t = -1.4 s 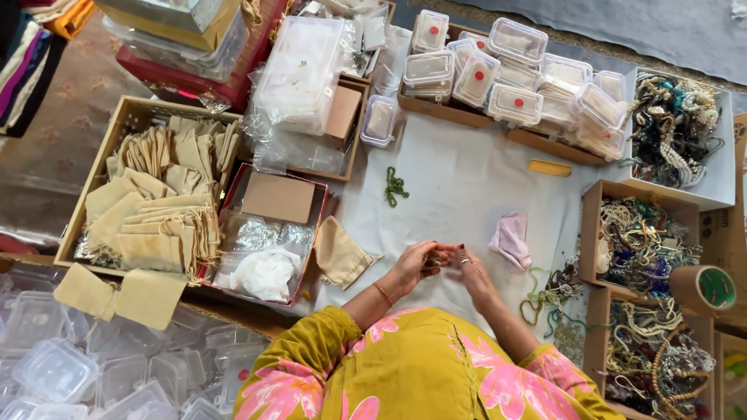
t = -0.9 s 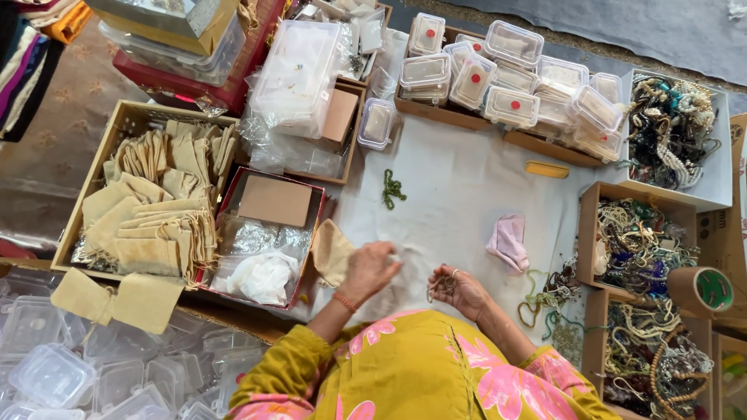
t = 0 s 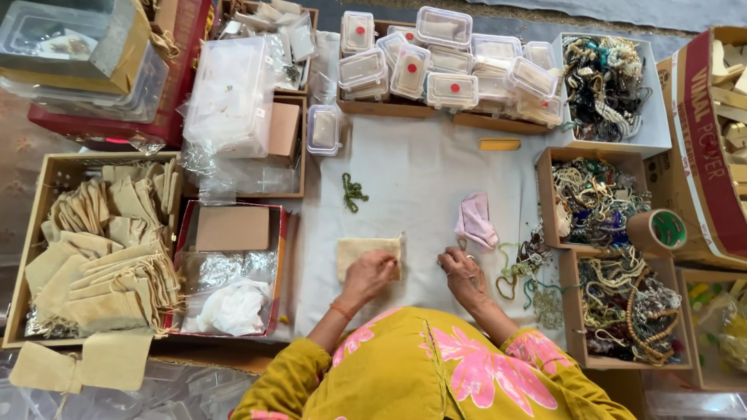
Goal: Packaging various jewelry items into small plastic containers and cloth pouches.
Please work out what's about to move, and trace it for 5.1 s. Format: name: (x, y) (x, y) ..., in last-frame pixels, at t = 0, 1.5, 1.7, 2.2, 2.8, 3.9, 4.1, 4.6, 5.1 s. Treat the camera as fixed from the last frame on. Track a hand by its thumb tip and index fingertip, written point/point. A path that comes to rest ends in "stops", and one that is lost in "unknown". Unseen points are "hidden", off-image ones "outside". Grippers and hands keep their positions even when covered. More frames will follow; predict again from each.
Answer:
beige cloth drawstring pouch: (366, 257) (382, 241) (386, 238) (389, 235) (401, 233) (418, 246) (420, 242) (413, 236) (412, 252)
brownish bead necklace: (449, 264) (407, 248) (403, 250) hidden hidden hidden hidden hidden hidden
left hand: (391, 263)/(392, 261) (404, 256)/(402, 238) (407, 261)/(407, 239) (402, 254)/(404, 235) (397, 247)/(403, 238) (405, 244)/(404, 239) (420, 247)/(420, 240) (412, 249)/(407, 222) (404, 261)/(403, 260)
right hand: (443, 268)/(440, 258) (414, 247)/(414, 241) (410, 252)/(408, 241) (414, 258)/(409, 249) (419, 258)/(415, 240) (420, 264)/(417, 253) (421, 263)/(416, 248) (421, 257)/(422, 249) (432, 239)/(440, 220)

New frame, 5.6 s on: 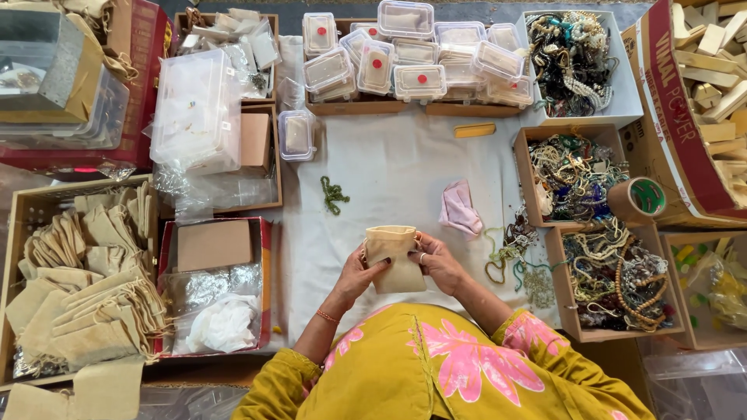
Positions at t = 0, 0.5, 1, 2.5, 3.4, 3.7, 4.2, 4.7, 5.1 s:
beige cloth drawstring pouch: (394, 258) (387, 265) (383, 257) (329, 255) (337, 261) stops
small clear plastic container with red dot: hidden hidden hidden outside outside outside outside outside (320, 290)
left hand: (389, 262)/(388, 242) (373, 256)/(381, 253) (359, 256)/(374, 258) (316, 253)/(319, 238) (342, 286)/(329, 273) (258, 375)/(228, 381) outside outside (298, 308)/(282, 301)
right hand: (408, 255)/(400, 242) (408, 266)/(395, 255) (396, 270)/(392, 258) (445, 239)/(451, 215) (451, 238)/(452, 212) (452, 238)/(450, 213) (453, 238)/(450, 212) (457, 241)/(454, 216) (462, 244)/(460, 218)

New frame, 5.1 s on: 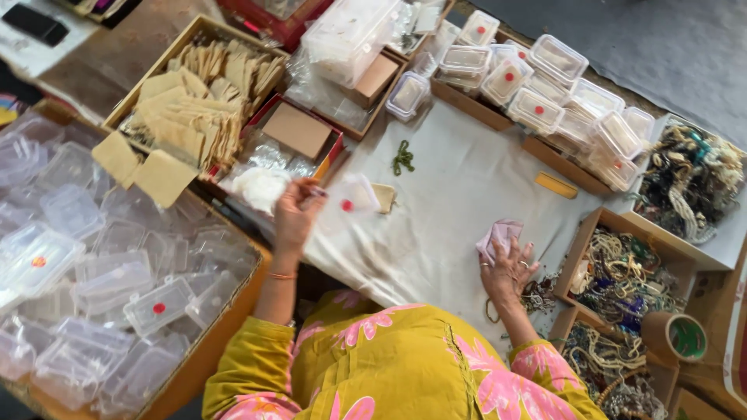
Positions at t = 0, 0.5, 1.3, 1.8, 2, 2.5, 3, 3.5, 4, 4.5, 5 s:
beige cloth drawstring pouch: (383, 198) (383, 198) (383, 198) (383, 198) (383, 198) (381, 194) (440, 213) (455, 254) (460, 243) (460, 253) (457, 238)
small clear plastic container with red dot: (349, 201) (459, 243) (452, 226) (470, 226) (462, 230) (457, 240) (459, 240) (464, 249) (470, 243) (469, 241) (472, 223)
left hand: (326, 197)/(319, 183) (442, 241)/(442, 226) (457, 230)/(442, 203) (444, 231)/(451, 197) (435, 237)/(442, 204) (372, 212)/(376, 186) (430, 209)/(438, 206) (461, 248)/(469, 244) (458, 270)/(459, 256) (447, 256)/(457, 246) (434, 248)/(441, 231)
right hand: (482, 262)/(495, 240) (469, 254)/(459, 247) (461, 254)/(464, 237) (504, 242)/(485, 240) (483, 247)/(466, 246) (477, 255)/(467, 254) (476, 253)/(466, 253) (475, 256)/(467, 256) (476, 257)/(468, 258) (477, 256)/(470, 256) (484, 234)/(488, 227)

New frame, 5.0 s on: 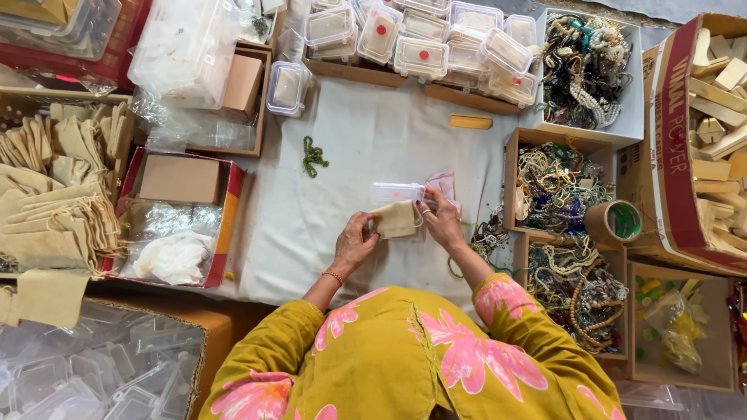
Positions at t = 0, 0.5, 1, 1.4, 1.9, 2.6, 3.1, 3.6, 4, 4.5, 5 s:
beige cloth drawstring pouch: (394, 219) (394, 217) (399, 224) (398, 229) (399, 232) (398, 232) (397, 232) (397, 232) (402, 234) (397, 232) (396, 240)
small clear plastic container with red dot: (397, 212) (395, 210) (395, 210) (395, 210) (395, 210) (395, 210) (395, 210) (400, 221) (402, 229) (397, 230) (396, 237)
left hand: (377, 236)/(377, 217) (380, 229)/(374, 213) (384, 216)/(380, 211) (385, 232)/(383, 211) (387, 241)/(387, 231) (384, 249)/(387, 237) (376, 238)/(371, 217) (379, 212)/(376, 196) (386, 243)/(388, 221) (382, 251)/(386, 224) (380, 232)/(383, 222)
right hand: (419, 202)/(420, 193) (409, 222)/(415, 199) (410, 230)/(414, 213) (408, 230)/(416, 217) (407, 236)/(407, 223) (409, 241)/(409, 230) (415, 241)/(416, 232) (429, 234)/(430, 231) (429, 230)/(428, 226) (422, 233)/(423, 225) (409, 238)/(409, 221)

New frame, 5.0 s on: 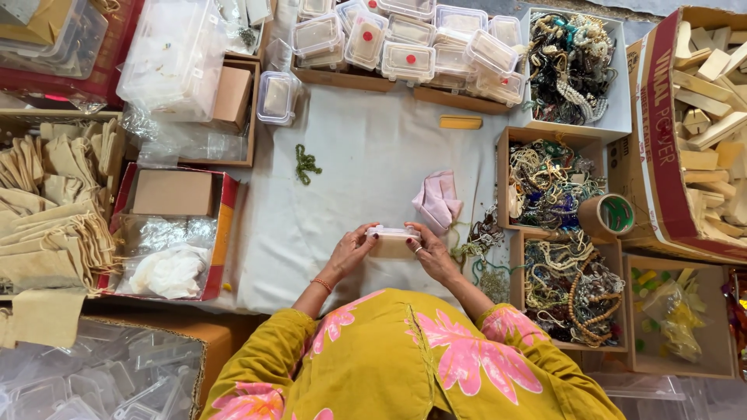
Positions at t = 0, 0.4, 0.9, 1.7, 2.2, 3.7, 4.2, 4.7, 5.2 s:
beige cloth drawstring pouch: (393, 244) (394, 253) (396, 234) (430, 32) stops
small clear plastic container with red dot: (393, 241) (394, 251) (395, 233) (430, 30) stops
green bead necklace: (306, 165) (306, 165) (306, 165) (306, 165) (306, 165) (398, 240) (403, 244) (404, 256) (404, 257)
left hand: (377, 237)/(379, 226) (381, 248)/(384, 235) (367, 223)/(361, 206) (359, 220)/(355, 200) (360, 221)/(356, 202) (392, 247)/(398, 238) (326, 249)/(323, 234) (136, 269)/(133, 263) (60, 297)/(56, 295)
right hand: (407, 241)/(405, 224) (408, 246)/(404, 236) (409, 239)/(409, 225) (440, 66)/(442, 52) (416, 228)/(419, 210) (412, 224)/(392, 234) (410, 224)/(396, 236) (401, 237)/(397, 247) (400, 238)/(398, 249)

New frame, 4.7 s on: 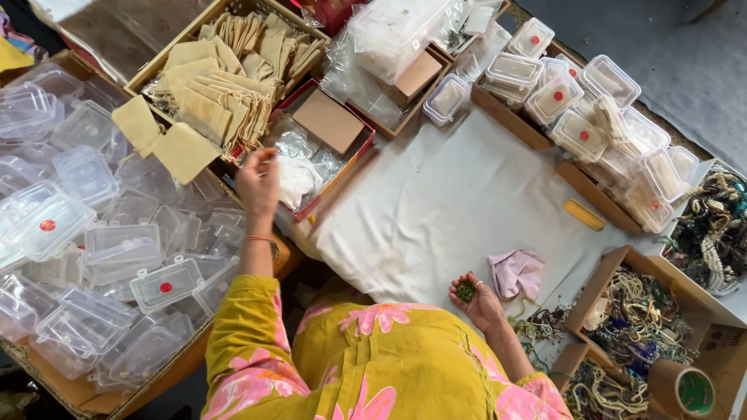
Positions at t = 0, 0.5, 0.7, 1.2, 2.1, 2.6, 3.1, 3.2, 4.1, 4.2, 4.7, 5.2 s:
green bead necklace: (465, 292) (464, 292) (465, 293) (467, 297) (476, 295) (472, 291) (474, 295) (475, 295) (478, 283) (478, 281) (479, 274) hidden
beige cloth drawstring pouch: (186, 152) (179, 152) (197, 147) (196, 154) (449, 270) (455, 277) (461, 274) (462, 275) (465, 274) (466, 272) (463, 276) hidden
left hand: (276, 157)/(275, 151) (209, 142)/(206, 139) (182, 136)/(163, 129) (185, 120)/(167, 127) (449, 263)/(468, 256) (475, 268)/(484, 255) (474, 278)/(486, 262) (476, 279)/(484, 262) (473, 280)/(487, 268) (473, 276)/(486, 265) (479, 277)/(487, 265) (485, 283)/(501, 276)
right hand: (472, 274)/(464, 280) (472, 274)/(464, 282) (473, 274)/(465, 282) (476, 279)/(466, 287) (491, 279)/(470, 278) (471, 280)/(464, 282) (470, 284)/(460, 281) (468, 287)/(461, 283) (482, 287)/(475, 286) (490, 282)/(482, 277) (494, 282)/(490, 265) (489, 300)/(488, 277)

